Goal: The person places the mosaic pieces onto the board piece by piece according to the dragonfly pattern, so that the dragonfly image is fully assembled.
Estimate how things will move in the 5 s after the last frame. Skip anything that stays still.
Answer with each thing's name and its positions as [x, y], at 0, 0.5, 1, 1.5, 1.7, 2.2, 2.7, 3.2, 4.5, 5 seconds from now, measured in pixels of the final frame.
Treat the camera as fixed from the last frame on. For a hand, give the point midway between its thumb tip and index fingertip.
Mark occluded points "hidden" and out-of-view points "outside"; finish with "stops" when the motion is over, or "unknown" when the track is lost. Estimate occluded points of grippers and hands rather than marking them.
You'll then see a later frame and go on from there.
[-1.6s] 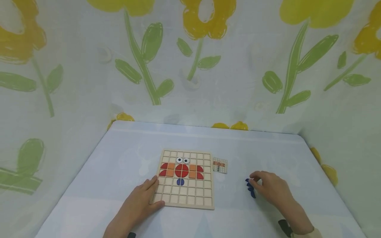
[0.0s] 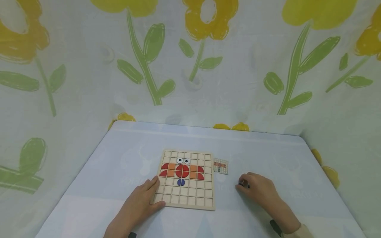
blue semicircle mosaic piece: [240, 182] [240, 183] [239, 185] [236, 182] [230, 178] [215, 171] [201, 169] [182, 171] [177, 191] [177, 191]
right hand: [238, 188] [237, 188] [237, 189] [234, 185] [229, 181] [214, 174] [198, 172] [179, 174] [174, 194] [174, 194]

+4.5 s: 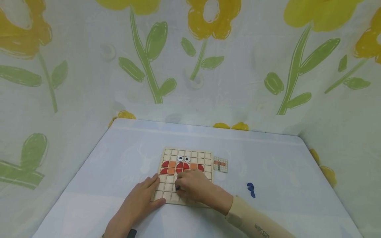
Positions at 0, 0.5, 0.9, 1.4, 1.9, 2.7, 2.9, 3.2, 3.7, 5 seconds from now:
right hand: [175, 192] [175, 192] [175, 192] [176, 191] [204, 185] [258, 185] [261, 188] [258, 192] [251, 195] [244, 197]

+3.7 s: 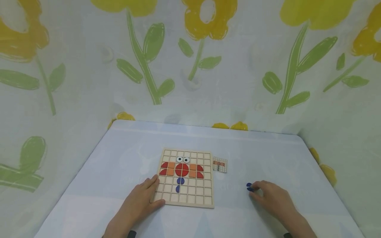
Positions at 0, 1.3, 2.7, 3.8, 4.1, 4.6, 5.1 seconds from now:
blue semicircle mosaic piece: [249, 189] [244, 192] [231, 180] [196, 179] [189, 182] [185, 188] [182, 189]
right hand: [251, 195] [243, 197] [229, 183] [192, 182] [186, 185] [181, 192] [180, 193]

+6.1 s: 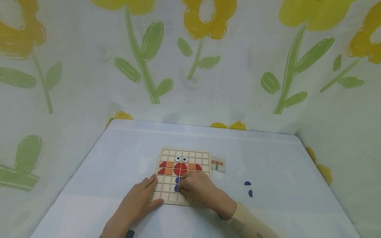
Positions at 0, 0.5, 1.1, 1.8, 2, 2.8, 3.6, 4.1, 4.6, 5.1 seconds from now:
blue semicircle mosaic piece: [248, 183] [248, 183] [248, 183] [248, 183] [248, 183] [246, 184] [240, 190] [238, 193] [227, 185] [209, 180]
right hand: [177, 191] [192, 172] [236, 161] [253, 178] [251, 181] [245, 189] [239, 196] [238, 198] [226, 189] [208, 184]

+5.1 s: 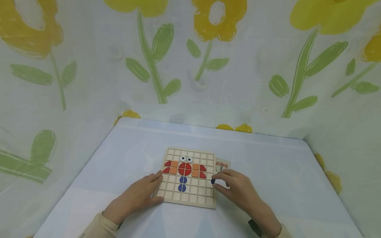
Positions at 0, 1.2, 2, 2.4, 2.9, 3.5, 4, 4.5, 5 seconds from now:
blue semicircle mosaic piece: [213, 181] [179, 192] [178, 196] stops
right hand: [211, 185] [176, 194] [174, 199] [174, 200] [175, 201] [202, 195] [236, 196] [256, 203] [255, 206]

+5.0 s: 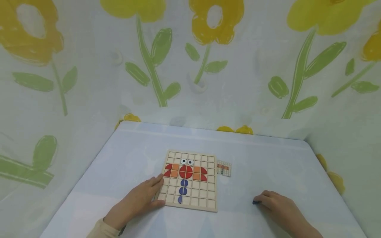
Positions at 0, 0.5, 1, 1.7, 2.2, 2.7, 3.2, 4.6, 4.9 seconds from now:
blue semicircle mosaic piece: [255, 202] [253, 204] [255, 205] [253, 205] [252, 204] [244, 191] [227, 185] [192, 193] [187, 196]
right hand: [258, 208] [253, 207] [255, 210] [252, 211] [251, 210] [243, 195] [225, 188] [186, 196] [183, 200]

